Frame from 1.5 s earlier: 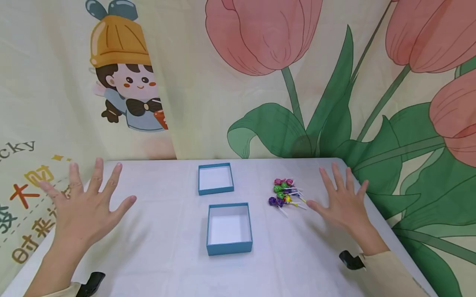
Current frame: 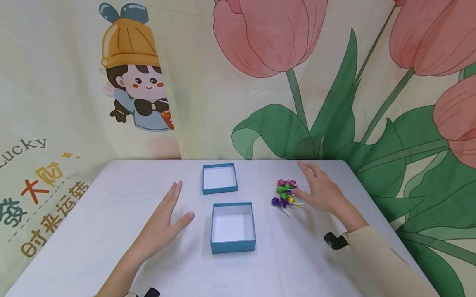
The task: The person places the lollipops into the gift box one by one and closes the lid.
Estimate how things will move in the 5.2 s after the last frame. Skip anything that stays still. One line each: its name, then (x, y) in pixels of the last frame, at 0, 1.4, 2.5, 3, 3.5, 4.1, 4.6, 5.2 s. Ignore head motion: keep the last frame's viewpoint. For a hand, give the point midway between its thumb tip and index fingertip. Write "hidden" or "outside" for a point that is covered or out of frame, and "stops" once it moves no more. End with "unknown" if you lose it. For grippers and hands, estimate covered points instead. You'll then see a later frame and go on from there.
purple lollipop: (276, 201) (276, 201) (275, 202) (275, 205) (275, 206) (254, 198) (232, 202) (222, 211)
left hand: (177, 195) (203, 212) (204, 217) stops
right hand: (283, 175) (264, 195) (263, 201) (262, 205) (262, 205) (243, 197) (221, 201) (212, 210)

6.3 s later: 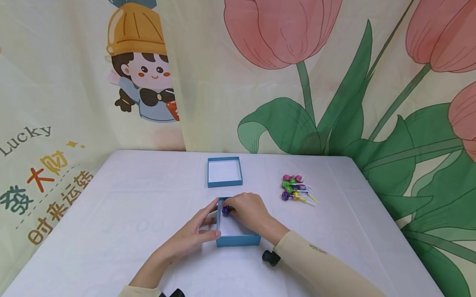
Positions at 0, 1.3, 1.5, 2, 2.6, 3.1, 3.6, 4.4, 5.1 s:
purple and red lollipop: (286, 196) (286, 196) (286, 196) (286, 196) (286, 196) (286, 196) (286, 198) (285, 198) (269, 193)
right hand: (215, 207) (242, 191) (256, 186) (272, 190) (270, 195) (271, 196) (271, 197) (269, 198) (255, 193)

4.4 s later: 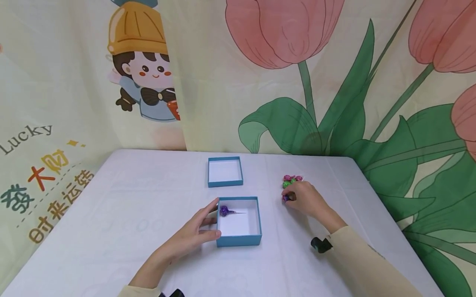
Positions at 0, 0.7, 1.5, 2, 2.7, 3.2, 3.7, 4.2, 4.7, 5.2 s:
purple and red lollipop: (286, 198) (270, 194) (235, 201) (229, 211) (226, 215) stops
right hand: (270, 199) (255, 193) (222, 201) (216, 209) (212, 214) (212, 215) (213, 215) (220, 209) (260, 192) (287, 193)

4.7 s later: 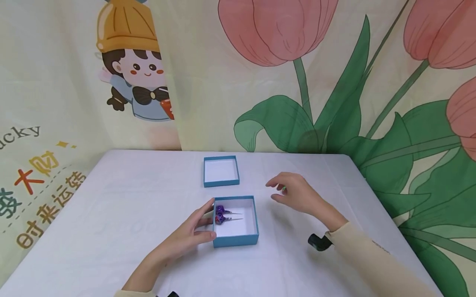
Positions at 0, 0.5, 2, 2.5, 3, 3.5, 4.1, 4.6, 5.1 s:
yellow lollipop: (293, 196) (293, 196) (294, 200) (290, 200) (275, 196) (255, 194) (232, 200) (226, 210) (222, 218)
right hand: (256, 192) (283, 192) (280, 199) (277, 200) (262, 197) (242, 194) (221, 200) (215, 207) (211, 215)

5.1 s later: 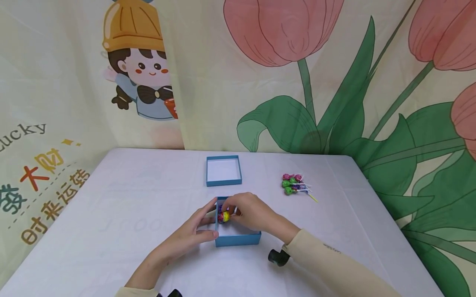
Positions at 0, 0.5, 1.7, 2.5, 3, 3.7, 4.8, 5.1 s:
yellow lollipop: (225, 217) (223, 222) (223, 226) stops
right hand: (214, 214) (212, 219) (211, 224) (244, 190) (269, 186) (273, 191) (272, 195) (266, 196)

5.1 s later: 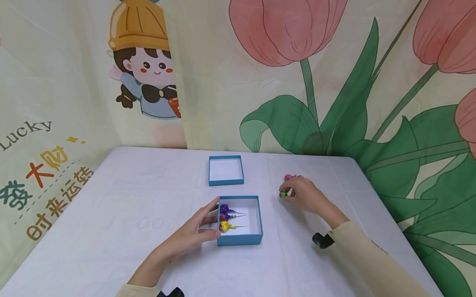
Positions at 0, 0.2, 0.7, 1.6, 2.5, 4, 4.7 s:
green lollipop: (283, 194) (276, 193) (254, 198) (236, 208) (228, 224) (224, 233) (224, 232)
right hand: (268, 196) (262, 195) (240, 198) (223, 209) (215, 223) (213, 232) (236, 199)

